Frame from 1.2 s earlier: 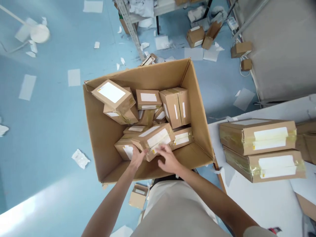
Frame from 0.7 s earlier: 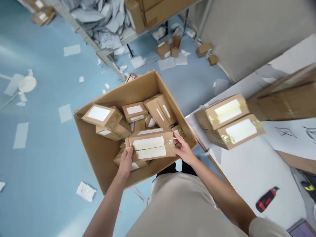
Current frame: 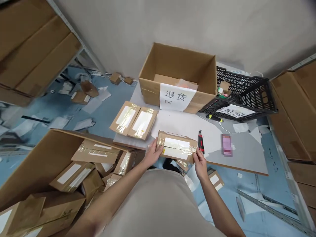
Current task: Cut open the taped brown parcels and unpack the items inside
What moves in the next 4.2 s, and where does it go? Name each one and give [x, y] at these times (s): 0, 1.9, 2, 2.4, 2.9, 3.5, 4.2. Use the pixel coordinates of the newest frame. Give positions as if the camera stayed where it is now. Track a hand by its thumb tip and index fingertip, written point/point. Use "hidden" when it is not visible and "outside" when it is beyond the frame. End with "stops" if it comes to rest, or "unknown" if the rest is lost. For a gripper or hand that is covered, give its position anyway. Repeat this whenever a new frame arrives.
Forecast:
taped brown parcel with white labels: [177, 147] [182, 136] stops
left hand: [162, 147]/[160, 139] [167, 141]/[167, 136] unknown
right hand: [195, 154]/[195, 147] [197, 148]/[196, 142] [194, 151]/[194, 143] [194, 149]/[193, 143] [199, 138]/[196, 140] [196, 148]/[196, 139] [197, 137]/[194, 142]

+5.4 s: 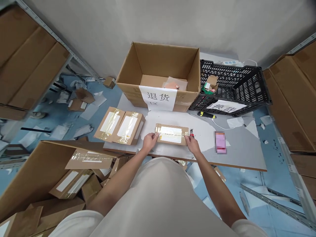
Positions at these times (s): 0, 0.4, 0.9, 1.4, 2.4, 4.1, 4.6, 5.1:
red and black box cutter: [192, 134] [193, 136] [173, 125] [154, 128] [203, 134] hidden [189, 145] [193, 127]
left hand: [158, 135]/[156, 137] [164, 143]/[168, 140] [164, 143]/[168, 140] [164, 143]/[168, 140] [168, 145]/[167, 134] [167, 145]/[166, 135] [172, 127]/[171, 116] [161, 137]/[155, 134]
right hand: [185, 136]/[185, 141] [189, 143]/[193, 140] [183, 137]/[179, 128] [173, 137]/[166, 131] [206, 145]/[205, 137] unknown

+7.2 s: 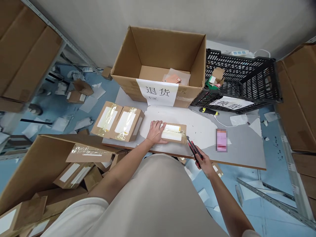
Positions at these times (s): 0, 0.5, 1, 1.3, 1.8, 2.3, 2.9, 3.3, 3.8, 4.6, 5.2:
red and black box cutter: [195, 151] [198, 153] [191, 135] [192, 132] [192, 139] [196, 132] [184, 124] [167, 126] [173, 128] [186, 134] [196, 139]
left hand: [167, 143]/[166, 124] [168, 143]/[167, 124] [157, 140]/[155, 131] [155, 133]/[155, 132] [152, 142]/[153, 135] [157, 136]/[155, 130] [161, 137]/[167, 134] [162, 136]/[167, 133] [161, 136]/[167, 132] [170, 139]/[171, 121] [171, 138]/[171, 119]
right hand: [196, 154]/[195, 145] [201, 157]/[201, 148] [193, 137]/[191, 136] [193, 136]/[192, 134] [192, 142]/[191, 140] [196, 138]/[194, 135] [185, 131]/[184, 125] [172, 130]/[170, 125] [182, 130]/[177, 127] unknown

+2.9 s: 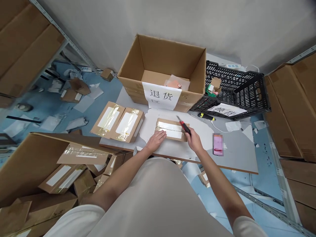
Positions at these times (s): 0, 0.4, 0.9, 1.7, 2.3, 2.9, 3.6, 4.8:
red and black box cutter: [184, 126] [167, 128] [174, 130] [188, 136] [197, 140] [203, 149] [187, 136] [198, 145]
left hand: [162, 138]/[168, 136] [162, 138]/[168, 135] [161, 138]/[167, 134] [171, 141]/[172, 124] [171, 140]/[172, 122] [174, 139]/[172, 121] [165, 134]/[164, 124] [171, 145]/[171, 125]
right hand: [186, 133]/[185, 128] [173, 132]/[171, 127] [183, 132]/[178, 129] unknown

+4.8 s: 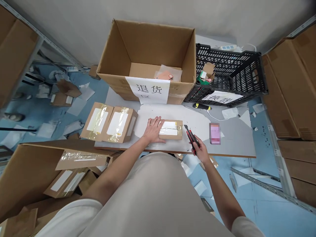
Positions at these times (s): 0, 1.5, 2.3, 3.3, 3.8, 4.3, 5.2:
red and black box cutter: [192, 138] [191, 148] [189, 131] [178, 140] stops
left hand: [166, 141]/[165, 120] [166, 141]/[165, 121] [160, 139]/[162, 132] [156, 140]/[161, 134] [151, 139]/[154, 122] [151, 137]/[156, 124] [153, 131]/[160, 125]
right hand: [194, 142]/[194, 135] [194, 154]/[191, 145] [188, 138]/[191, 133] [177, 116]/[182, 111] [172, 141]/[172, 137] [176, 146]/[173, 140] [178, 143]/[176, 143]

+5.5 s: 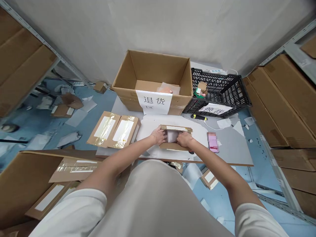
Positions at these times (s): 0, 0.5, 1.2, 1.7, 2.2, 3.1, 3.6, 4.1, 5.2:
taped brown parcel with white labels: [176, 138] [172, 136] [170, 134] [164, 133] [164, 132] [158, 133] stops
white foam wrapping sleeve: [172, 136] [172, 136] [172, 136] [164, 133] [164, 132] [166, 128] [159, 141] [139, 129] [129, 130]
small pink book: hidden hidden hidden hidden hidden [170, 127] [167, 136] [183, 123] [171, 131]
left hand: [166, 142]/[166, 140] [162, 142]/[158, 138] [164, 143]/[159, 137] [162, 145]/[156, 126] [161, 144]/[156, 129] [168, 125]/[164, 118] [156, 134]/[158, 134] [133, 133]/[134, 121] [158, 141]/[161, 138]
right hand: [178, 142]/[180, 142] [187, 140]/[188, 140] [181, 138]/[178, 135] [169, 137]/[171, 129] unknown

